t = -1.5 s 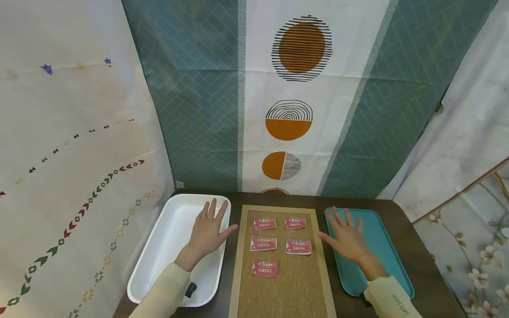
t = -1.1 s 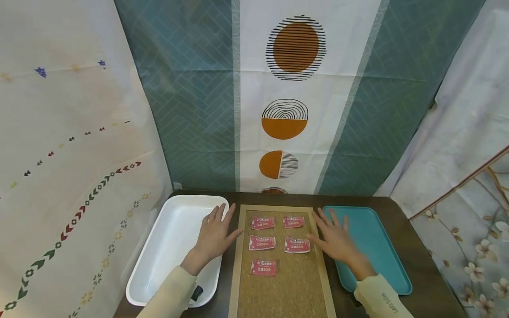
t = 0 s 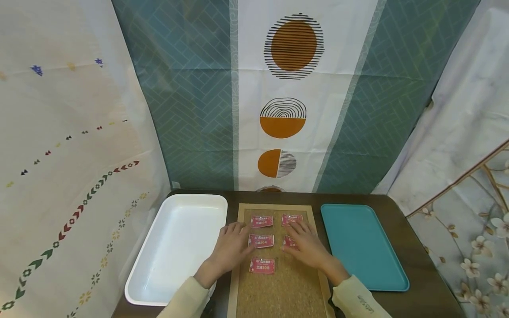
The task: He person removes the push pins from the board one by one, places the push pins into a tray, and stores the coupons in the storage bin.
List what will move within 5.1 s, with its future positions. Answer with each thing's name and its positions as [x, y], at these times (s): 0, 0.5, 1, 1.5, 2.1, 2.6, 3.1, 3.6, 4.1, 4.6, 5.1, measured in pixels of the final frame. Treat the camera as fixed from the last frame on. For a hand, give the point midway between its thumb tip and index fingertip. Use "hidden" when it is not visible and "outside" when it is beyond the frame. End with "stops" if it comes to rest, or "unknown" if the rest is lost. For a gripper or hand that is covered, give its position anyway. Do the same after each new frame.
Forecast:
left hand: [252, 235] [255, 252] [252, 258] [252, 260] [253, 260] stops
right hand: [281, 238] [267, 250] [261, 257] [259, 260] stops

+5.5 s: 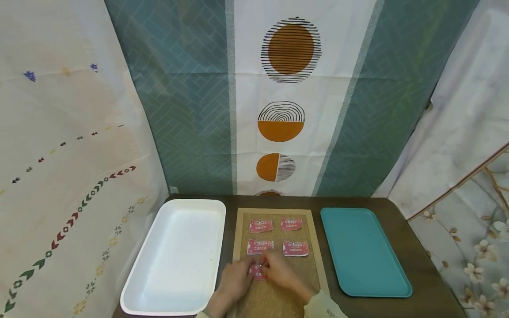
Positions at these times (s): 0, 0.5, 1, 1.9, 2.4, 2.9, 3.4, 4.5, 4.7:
pink coupon: [258, 271] [258, 271] [258, 271] [259, 272] [258, 268] [260, 262] [257, 252] [232, 240] [228, 238]
small push pin: hidden hidden hidden hidden [263, 264] [270, 257] [274, 254] [290, 250] [296, 248]
left hand: [252, 270] [253, 271] [253, 270] [252, 271] [251, 266] [249, 259] [247, 251] [222, 238] [218, 237]
right hand: [259, 268] [258, 268] [258, 268] [258, 267] [260, 266] [266, 261] [272, 257] [288, 252] [293, 251]

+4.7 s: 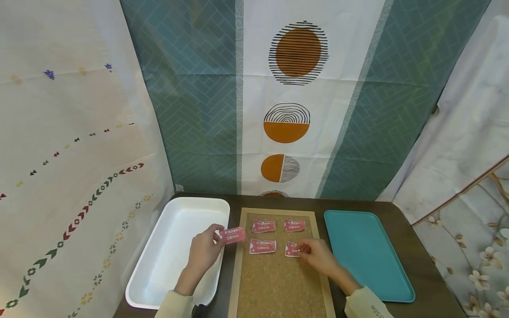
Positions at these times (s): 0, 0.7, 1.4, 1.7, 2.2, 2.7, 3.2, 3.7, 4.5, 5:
pink coupon: [231, 236] [217, 236] [207, 240] [203, 241] [203, 243] [205, 248] [205, 252] stops
small push pin: [298, 249] [310, 248] [325, 247] [337, 247] [344, 250] [344, 254] [343, 258] hidden hidden hidden
left hand: [221, 235] [205, 236] [194, 240] [190, 241] [191, 243] [193, 246] [192, 248] [196, 234] [217, 228] [232, 230]
right hand: [295, 252] [308, 250] [323, 248] [334, 248] [342, 251] [341, 255] [340, 259] [340, 255] [318, 245] [304, 243]

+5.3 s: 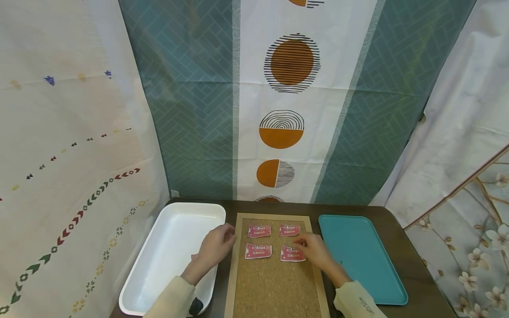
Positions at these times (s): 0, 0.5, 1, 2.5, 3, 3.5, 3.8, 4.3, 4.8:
left hand: [232, 235] [239, 236] [243, 237] [250, 245] [250, 249] stops
right hand: [291, 245] [280, 245] [273, 243] [255, 246] stops

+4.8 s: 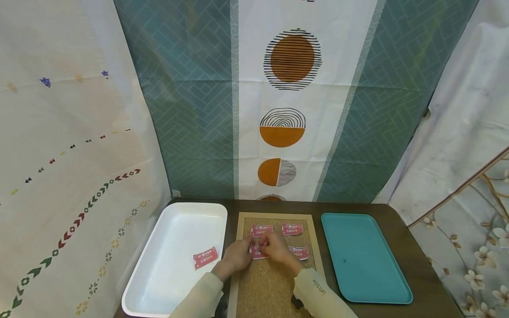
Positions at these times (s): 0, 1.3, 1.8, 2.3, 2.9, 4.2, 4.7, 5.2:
pink coupon: [258, 252] [258, 251] [259, 248] [254, 242] [246, 234] [233, 228] [227, 229] [222, 232]
small push pin: [260, 246] [260, 245] [265, 245] [274, 243] [286, 242] [304, 243] [309, 243] [315, 244]
left hand: [252, 250] [253, 249] [252, 245] [248, 239] [239, 232] [226, 226] [220, 228] [214, 231]
right hand: [258, 248] [259, 247] [261, 245] [271, 244] [284, 243] [301, 243] [307, 244] [314, 246]

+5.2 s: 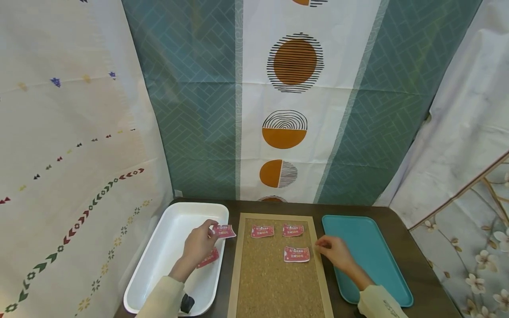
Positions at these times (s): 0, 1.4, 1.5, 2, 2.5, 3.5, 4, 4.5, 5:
pink coupon: [224, 231] [207, 245] [207, 245] [207, 247] [209, 249] [214, 248] hidden hidden hidden
small push pin: [316, 246] [333, 253] [333, 253] [335, 256] [335, 258] hidden hidden hidden hidden
left hand: [215, 231] [196, 244] [197, 244] [195, 247] [196, 248] [215, 227] [223, 225] [230, 224] [235, 224]
right hand: [315, 247] [331, 254] [331, 254] [333, 257] [333, 258] [310, 241] [299, 237] [293, 235] [288, 234]

